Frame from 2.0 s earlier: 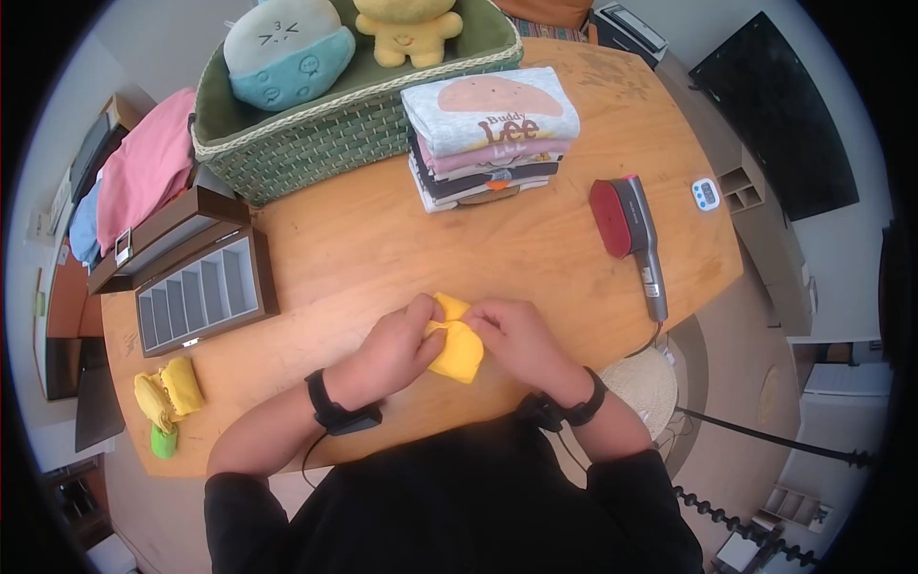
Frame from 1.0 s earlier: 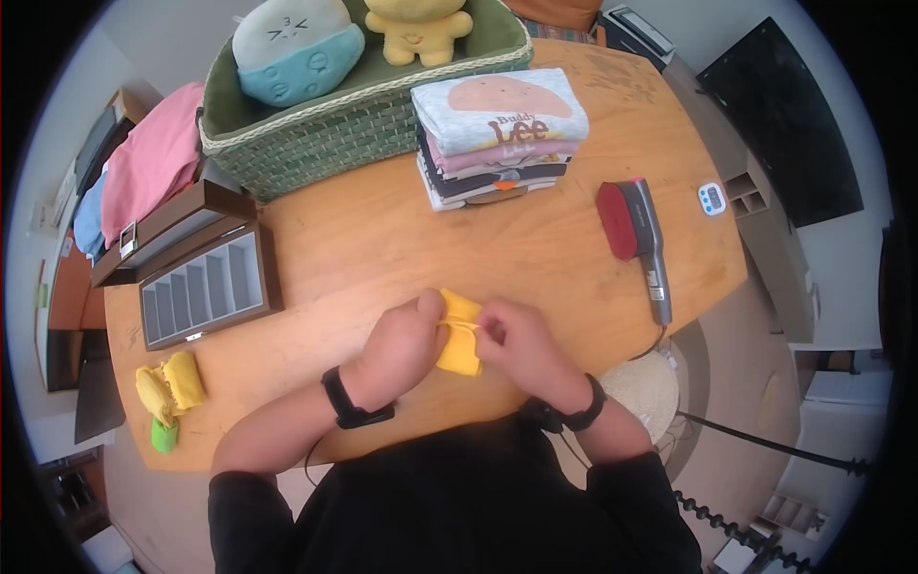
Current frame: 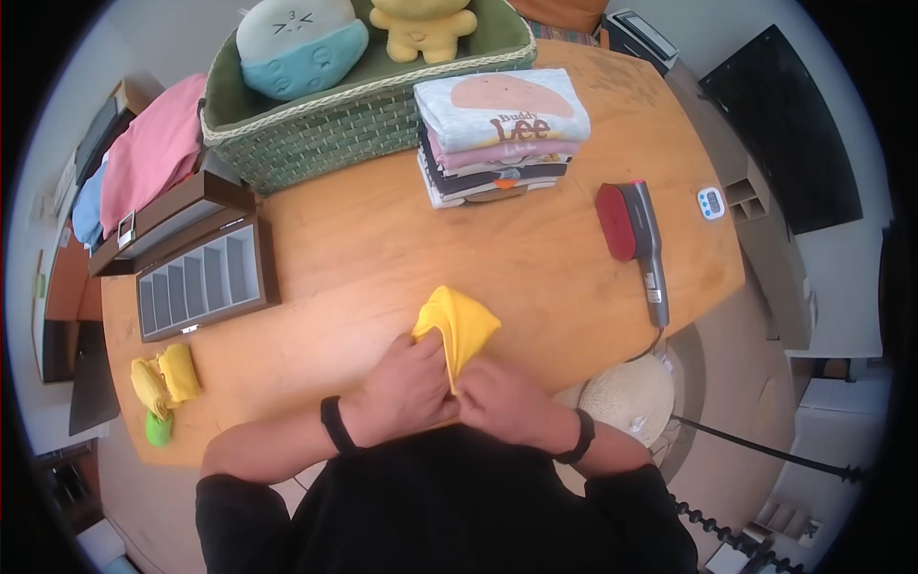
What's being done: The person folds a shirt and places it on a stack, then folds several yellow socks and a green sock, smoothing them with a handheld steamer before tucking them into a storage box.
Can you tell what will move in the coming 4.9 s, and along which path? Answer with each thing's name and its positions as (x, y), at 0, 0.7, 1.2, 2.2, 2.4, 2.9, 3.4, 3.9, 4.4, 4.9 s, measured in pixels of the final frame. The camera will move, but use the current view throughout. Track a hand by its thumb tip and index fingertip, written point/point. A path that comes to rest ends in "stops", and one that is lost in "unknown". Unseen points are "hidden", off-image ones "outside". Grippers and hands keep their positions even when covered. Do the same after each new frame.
yellow NEOBIO sock: (456, 329) (433, 312) (423, 319) (450, 319) (445, 316) (440, 323) (442, 320) (451, 319) (461, 316) (452, 318)
left hand: (457, 398)/(448, 367) (438, 393)/(443, 353) (441, 402)/(445, 354) (425, 327)/(431, 320) (425, 312)/(427, 315) (433, 314)/(426, 323) (420, 290)/(425, 305) (441, 318)/(429, 310) (437, 320)/(427, 319) (416, 321)/(412, 313)
right hand: (462, 391)/(468, 383) (443, 326)/(448, 317) (435, 315)/(438, 306) (458, 349)/(453, 335) (455, 345)/(454, 331) (456, 326)/(453, 316) (460, 311)/(465, 305) (464, 320)/(467, 308) (475, 361)/(479, 361) (470, 356)/(472, 352)

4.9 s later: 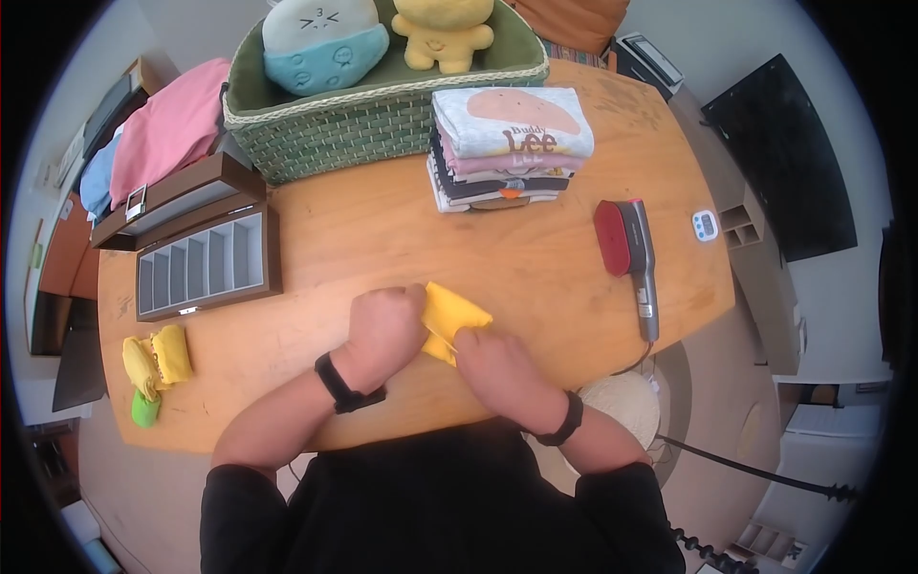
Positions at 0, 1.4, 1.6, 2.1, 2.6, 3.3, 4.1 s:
yellow NEOBIO sock: (450, 319) (457, 318) (457, 315) (470, 289) (462, 305) (470, 306) (445, 308)
left hand: (415, 319)/(412, 311) (440, 387)/(444, 359) (445, 397)/(440, 368) (461, 396)/(469, 359) (461, 378)/(478, 354) (464, 365)/(473, 330) (453, 365)/(455, 350)
right hand: (466, 356)/(468, 353) (450, 366)/(460, 362) (454, 362)/(467, 356) (428, 323)/(440, 319) (421, 359)/(430, 353) (419, 363)/(434, 353) (445, 288)/(444, 298)

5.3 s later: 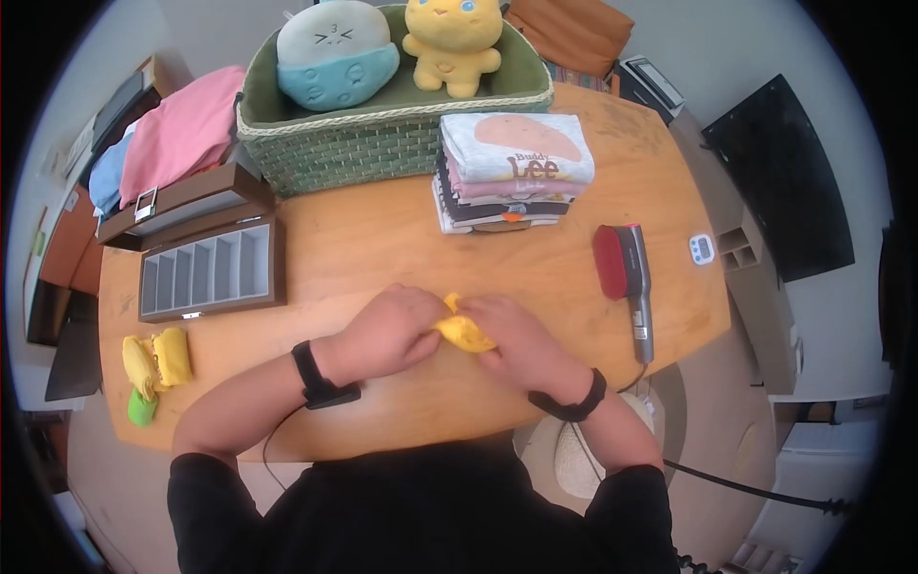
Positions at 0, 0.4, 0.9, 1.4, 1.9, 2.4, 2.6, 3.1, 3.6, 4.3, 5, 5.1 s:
yellow NEOBIO sock: (462, 330) (446, 310) (444, 348) (446, 333) (445, 335) (402, 342) (306, 305) (224, 265) (228, 267) (231, 264) (248, 262) (251, 260)
left hand: (432, 340)/(447, 320) (433, 287)/(435, 294) (430, 386)/(434, 361) (433, 333)/(427, 326) (429, 343)/(426, 322) (400, 366)/(396, 340) (312, 331)/(301, 312) (235, 302)/(216, 282) (261, 324)/(240, 289) (266, 315)/(251, 284) (247, 275)/(247, 244) (249, 274)/(249, 242)
right hand: (479, 344)/(461, 311) (455, 333)/(450, 306) (467, 371)/(457, 352) (457, 339)/(464, 334) (458, 339)/(467, 313) (417, 346)/(418, 325) (321, 295)/(323, 284) (230, 251)/(228, 228) (239, 263)/(247, 247) (249, 254)/(249, 246) (263, 262)/(258, 249) (264, 262)/(261, 249)

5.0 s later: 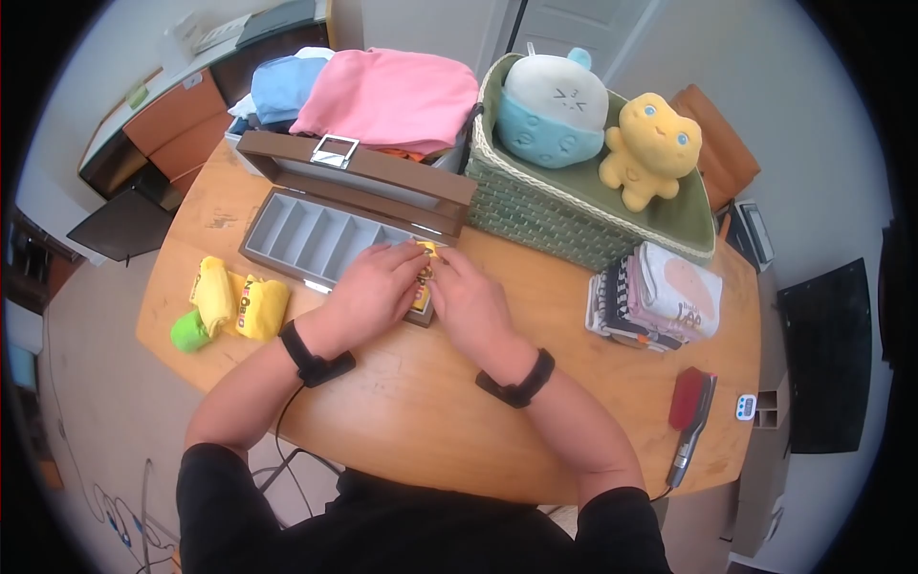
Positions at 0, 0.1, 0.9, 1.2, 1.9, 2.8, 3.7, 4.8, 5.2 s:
yellow NEOBIO sock: (261, 307) (261, 307) (261, 307) (261, 307) (261, 307) (261, 307) (261, 307) (473, 412) (506, 402)
left hand: (411, 285)/(428, 257) (412, 284)/(431, 256) (393, 305)/(390, 293) (403, 305)/(410, 291) (408, 316)/(417, 303) (426, 341)/(417, 272) (369, 385)/(368, 348) (478, 440)/(477, 391) (504, 452)/(524, 408)
right hand: (435, 282)/(434, 266) (435, 282)/(435, 267) (438, 288)/(414, 259) (450, 293)/(424, 255) (456, 294)/(428, 253) (487, 345)/(476, 321) (490, 412)/(477, 392) (516, 438)/(516, 401) (501, 426)/(527, 376)

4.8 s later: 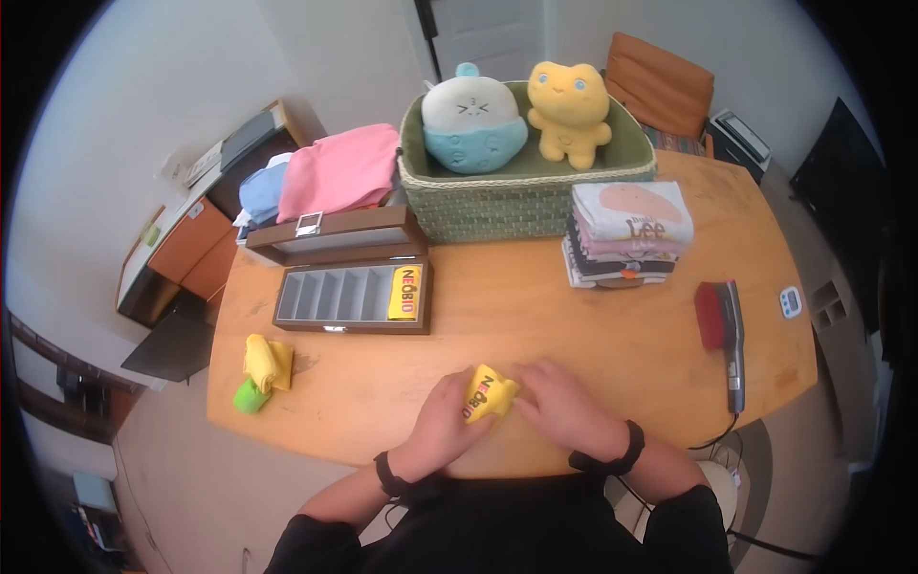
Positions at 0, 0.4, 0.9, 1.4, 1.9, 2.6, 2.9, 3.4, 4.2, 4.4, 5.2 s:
yellow NEOBIO sock: (489, 395) (513, 376) (521, 387) (533, 376) (543, 367) (549, 369) (541, 371) (534, 371) (530, 377) (535, 373) (557, 375)
left hand: (492, 415)/(476, 369) (515, 417)/(510, 367) (503, 401)/(508, 384) (503, 391)/(496, 374) (525, 383)/(507, 344) (506, 385)/(491, 381) (488, 384)/(470, 384) (474, 377)/(464, 368) (468, 378)/(463, 370) (470, 373)/(466, 366) (496, 424)/(505, 419)
right hand: (525, 402)/(513, 369) (503, 393)/(517, 343) (530, 399)/(528, 359) (564, 383)/(560, 357) (569, 374)/(586, 329) (598, 373)/(605, 371) (606, 374)/(613, 370) (589, 357)/(596, 332) (589, 361)/(598, 357) (596, 359)/(602, 357) (613, 349)/(619, 343)

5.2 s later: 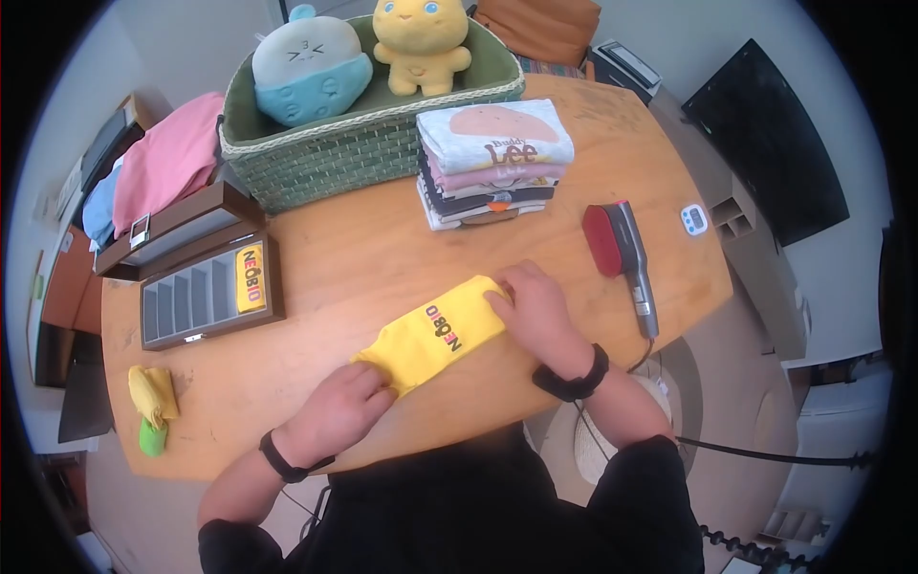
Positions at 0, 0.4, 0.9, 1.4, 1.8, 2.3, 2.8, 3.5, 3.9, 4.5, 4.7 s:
yellow NEOBIO sock: (435, 334) (436, 334) (434, 334) (433, 338) (432, 337) (430, 337) (434, 338) (441, 330) (446, 331) (452, 321) (453, 323)
left hand: (379, 406)/(387, 399) (378, 407)/(388, 399) (382, 408)/(389, 398) (376, 374)/(361, 351) (373, 372)/(362, 360) (375, 373)/(362, 366) (378, 368)/(356, 363) (372, 358)/(364, 345) (394, 362)/(394, 330) (444, 416)/(448, 352) (442, 418)/(448, 352)
right hand: (494, 294)/(500, 286) (499, 292)/(503, 281) (495, 289)/(502, 279) (491, 296)/(498, 287) (490, 293)/(499, 286) (486, 292)/(494, 281) (481, 277)/(496, 285) (491, 275)/(508, 280) (492, 276)/(510, 279) (601, 265)/(613, 252) (646, 287)/(665, 280)

